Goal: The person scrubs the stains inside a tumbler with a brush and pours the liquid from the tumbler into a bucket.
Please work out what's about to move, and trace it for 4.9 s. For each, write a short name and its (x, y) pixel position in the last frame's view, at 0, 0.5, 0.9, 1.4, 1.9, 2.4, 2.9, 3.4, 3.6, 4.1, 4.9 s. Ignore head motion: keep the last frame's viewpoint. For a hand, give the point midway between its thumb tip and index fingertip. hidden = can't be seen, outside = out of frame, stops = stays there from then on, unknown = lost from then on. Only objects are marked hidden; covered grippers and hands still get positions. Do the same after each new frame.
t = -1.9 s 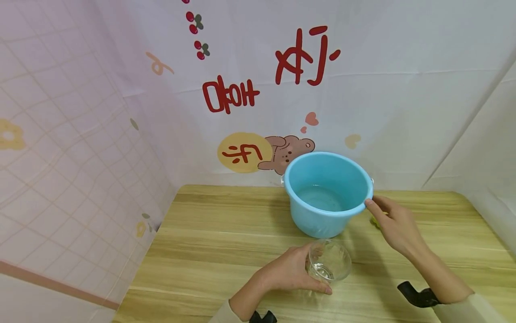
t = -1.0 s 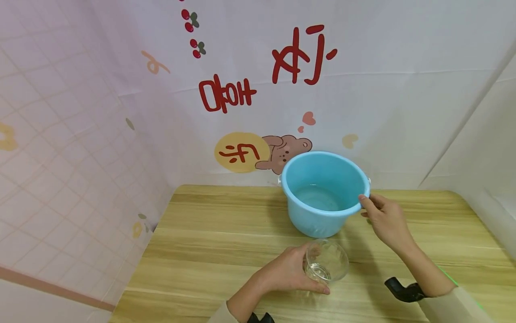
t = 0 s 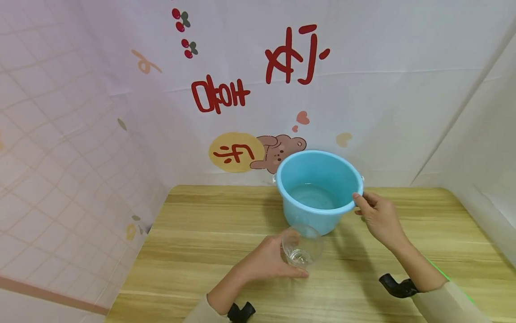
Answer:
clear glass tumbler: (301, 249) (294, 243) (282, 235) (270, 223) (258, 207) (255, 193) (258, 182) (264, 177) (267, 176) (272, 175) (278, 172)
left hand: (307, 258) (300, 251) (289, 244) (276, 231) (263, 215) (260, 197) (263, 184) (269, 177) (273, 175) (277, 175) (281, 173)

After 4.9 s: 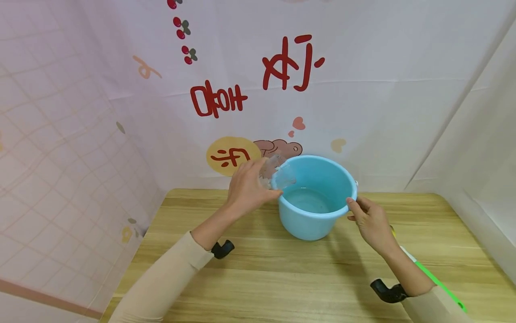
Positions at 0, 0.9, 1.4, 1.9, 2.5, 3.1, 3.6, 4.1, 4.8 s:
clear glass tumbler: (274, 175) (278, 175) (279, 176) (281, 176) (283, 176) stops
left hand: (277, 176) (280, 176) (281, 175) (283, 176) (284, 176) stops

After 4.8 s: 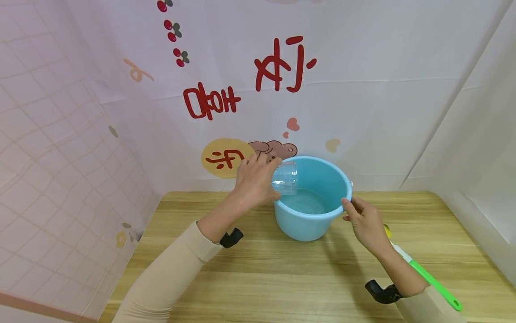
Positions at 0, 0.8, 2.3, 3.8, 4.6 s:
clear glass tumbler: (280, 178) (281, 179) (273, 178) (253, 187) (264, 214)
left hand: (281, 179) (283, 178) (276, 177) (257, 187) (271, 221)

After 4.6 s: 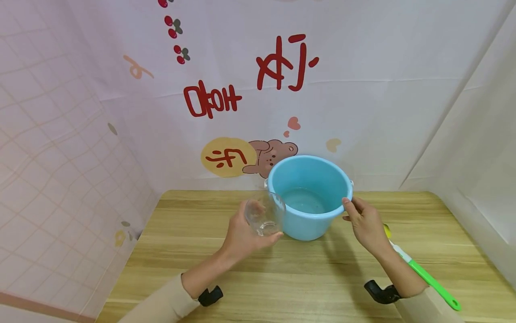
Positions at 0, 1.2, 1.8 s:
clear glass tumbler: (265, 214) (297, 255) (304, 263)
left hand: (272, 221) (302, 264) (308, 272)

